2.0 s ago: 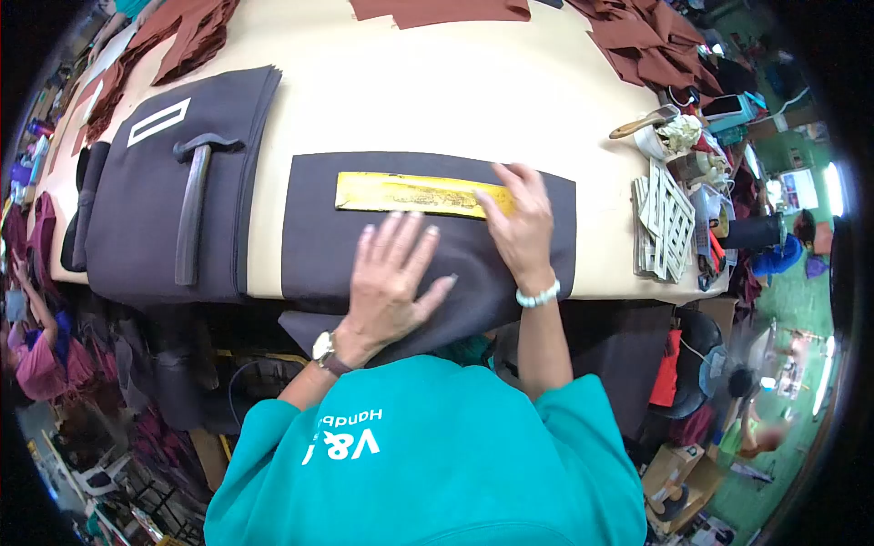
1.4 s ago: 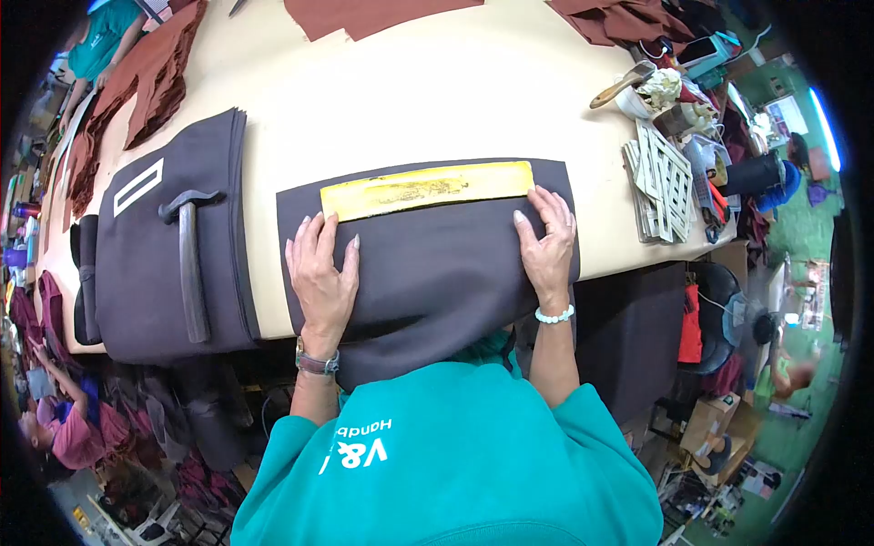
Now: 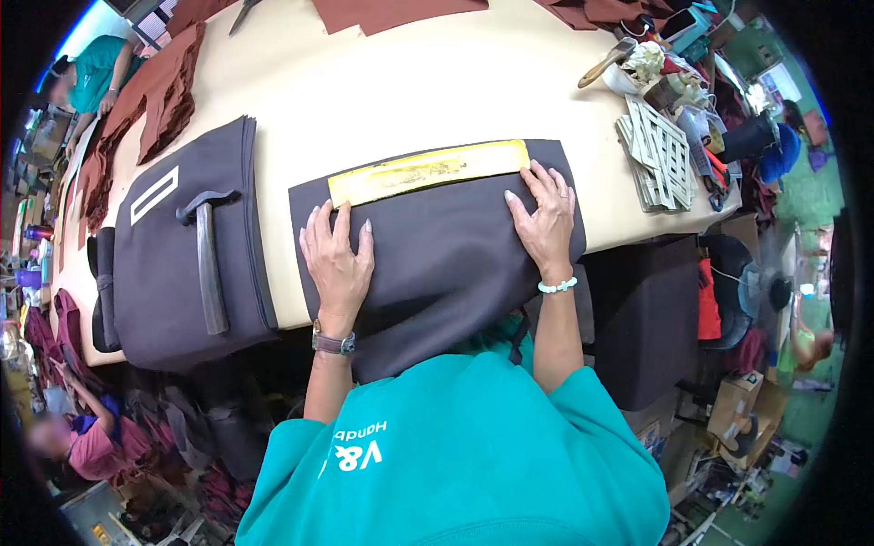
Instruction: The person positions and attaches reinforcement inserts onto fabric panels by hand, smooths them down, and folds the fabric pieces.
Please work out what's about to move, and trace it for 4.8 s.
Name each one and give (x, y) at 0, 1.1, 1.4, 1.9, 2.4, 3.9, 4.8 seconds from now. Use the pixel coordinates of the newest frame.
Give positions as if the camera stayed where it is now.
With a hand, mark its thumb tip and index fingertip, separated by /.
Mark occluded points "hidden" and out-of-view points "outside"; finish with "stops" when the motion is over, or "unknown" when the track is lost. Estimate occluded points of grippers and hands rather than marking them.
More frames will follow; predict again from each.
left hand: (362, 229)/(343, 204) (363, 228)/(346, 202) (362, 227)/(345, 201) (362, 226)/(341, 201) (364, 226)/(341, 200) (379, 208)/(370, 180) (370, 183)/(368, 174)
right hand: (510, 197)/(525, 172) (507, 198)/(522, 168) (507, 196)/(523, 168) (507, 196)/(521, 166) (506, 195)/(521, 166) (658, 191)/(672, 180) (667, 206)/(682, 189)

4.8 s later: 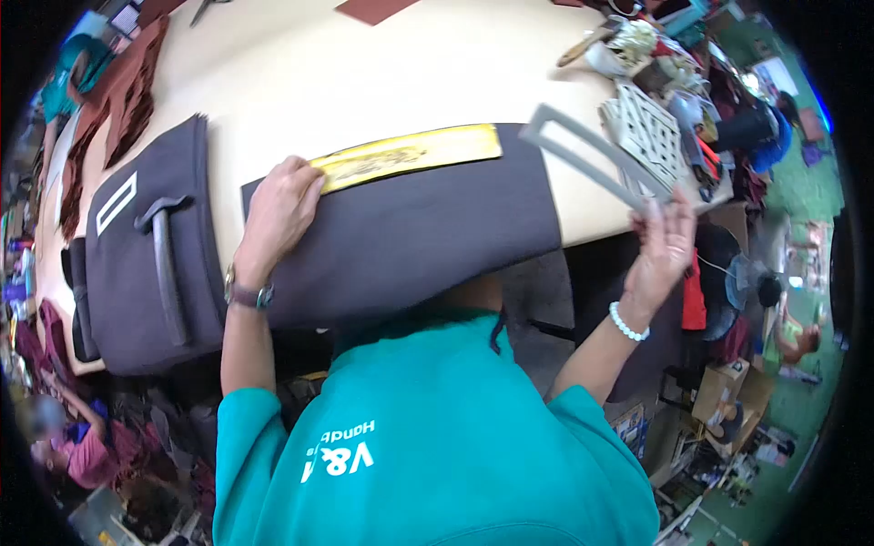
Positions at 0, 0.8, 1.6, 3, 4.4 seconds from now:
yellow ruler strip: (404, 153) (404, 153) (404, 153) (404, 153) (524, 95)
white rectangular slotted insert: (595, 161) (396, 198) stops
left hand: (319, 181)/(318, 170) (322, 209)/(309, 146) (325, 211)/(312, 148) (313, 239)/(336, 211) (283, 243)/(262, 218)
right hand: (654, 203)/(672, 184) (459, 180)/(471, 156) (460, 180)/(484, 156) (430, 202)/(430, 164) (526, 106)/(543, 94)

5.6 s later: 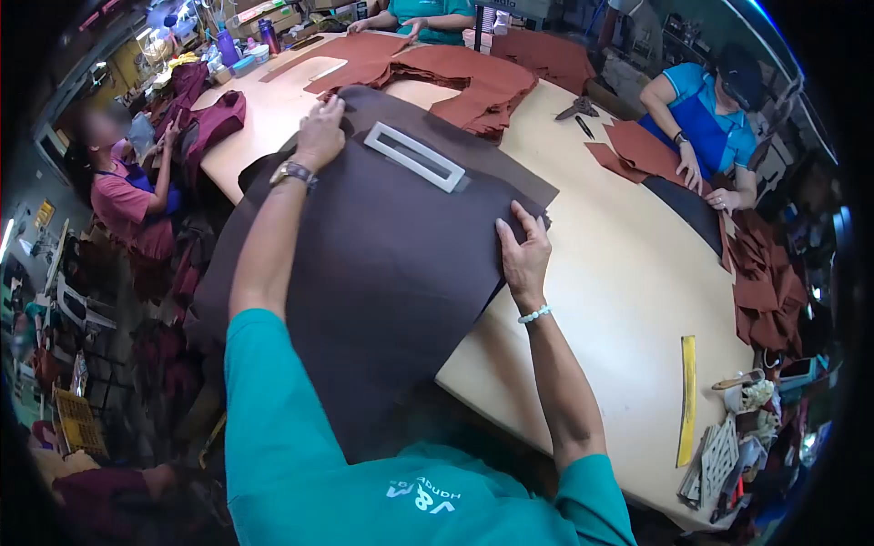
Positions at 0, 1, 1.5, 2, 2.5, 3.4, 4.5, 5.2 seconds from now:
dark fabric panel: (376, 259) (402, 250) (411, 255) (429, 250) stops
dark fabric panel: hidden hidden hidden hidden hidden outside (698, 532) (570, 407)
white rectangular slotted insert: (414, 157) (427, 169) stops
hammer: hidden hidden hidden (541, 326) (451, 287) stops
left hand: (334, 130)/(339, 100) (396, 143)/(383, 121) (464, 186)/(439, 156) (467, 191)/(438, 160) (443, 184)/(442, 164) (576, 423)/(592, 385) (636, 484)/(671, 430) (540, 402)/(529, 372)
right hand: (502, 222)/(515, 204) (500, 217)/(509, 207) (499, 270)/(519, 223) (596, 308)/(615, 280) (499, 290)/(523, 256) (664, 528)/(659, 535) (723, 537)/(732, 520) (612, 441)/(636, 424)

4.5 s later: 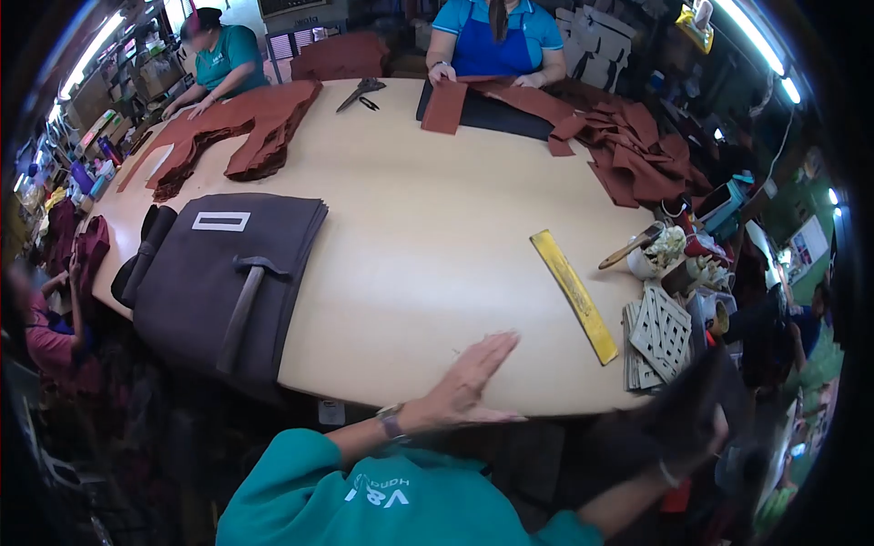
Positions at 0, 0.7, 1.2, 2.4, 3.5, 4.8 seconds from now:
yellow ruler strip: (575, 295) (575, 295) (575, 295) (575, 295) (563, 259) (472, 332)
dark fabric panel: (669, 423) (395, 363) (400, 354) (413, 348) (447, 366) (454, 375)
left hand: (517, 410)/(518, 337) (353, 367)/(343, 344) (329, 338)/(318, 306) (393, 378)/(381, 339) (437, 425)/(423, 365) (416, 364)/(396, 325)
right hand: (710, 415)/(710, 391) (474, 374)/(501, 346) (443, 371)/(455, 336) (488, 326)/(521, 293) (592, 271)/(601, 247) (536, 361)/(568, 342)

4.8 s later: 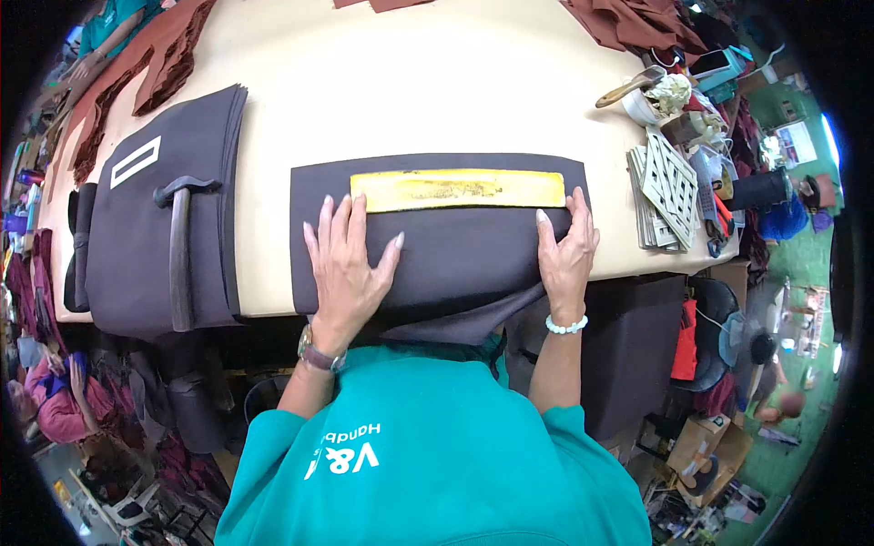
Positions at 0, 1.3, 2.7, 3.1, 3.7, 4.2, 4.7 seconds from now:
yellow ruler strip: (457, 188) (445, 174) (448, 174) (448, 170) (455, 171) stops
white rectangular slotted insert: hidden hidden hidden hidden (676, 186) (718, 159) (452, 195)
left hand: (395, 242)/(358, 198) (379, 223)/(352, 191) unknown
right hand: (543, 216)/(578, 191) (529, 214)/(547, 187) (528, 216)/(547, 186) (531, 198)/(545, 186) (671, 210)/(679, 208) (714, 207)/(716, 205) (522, 197)/(535, 164)

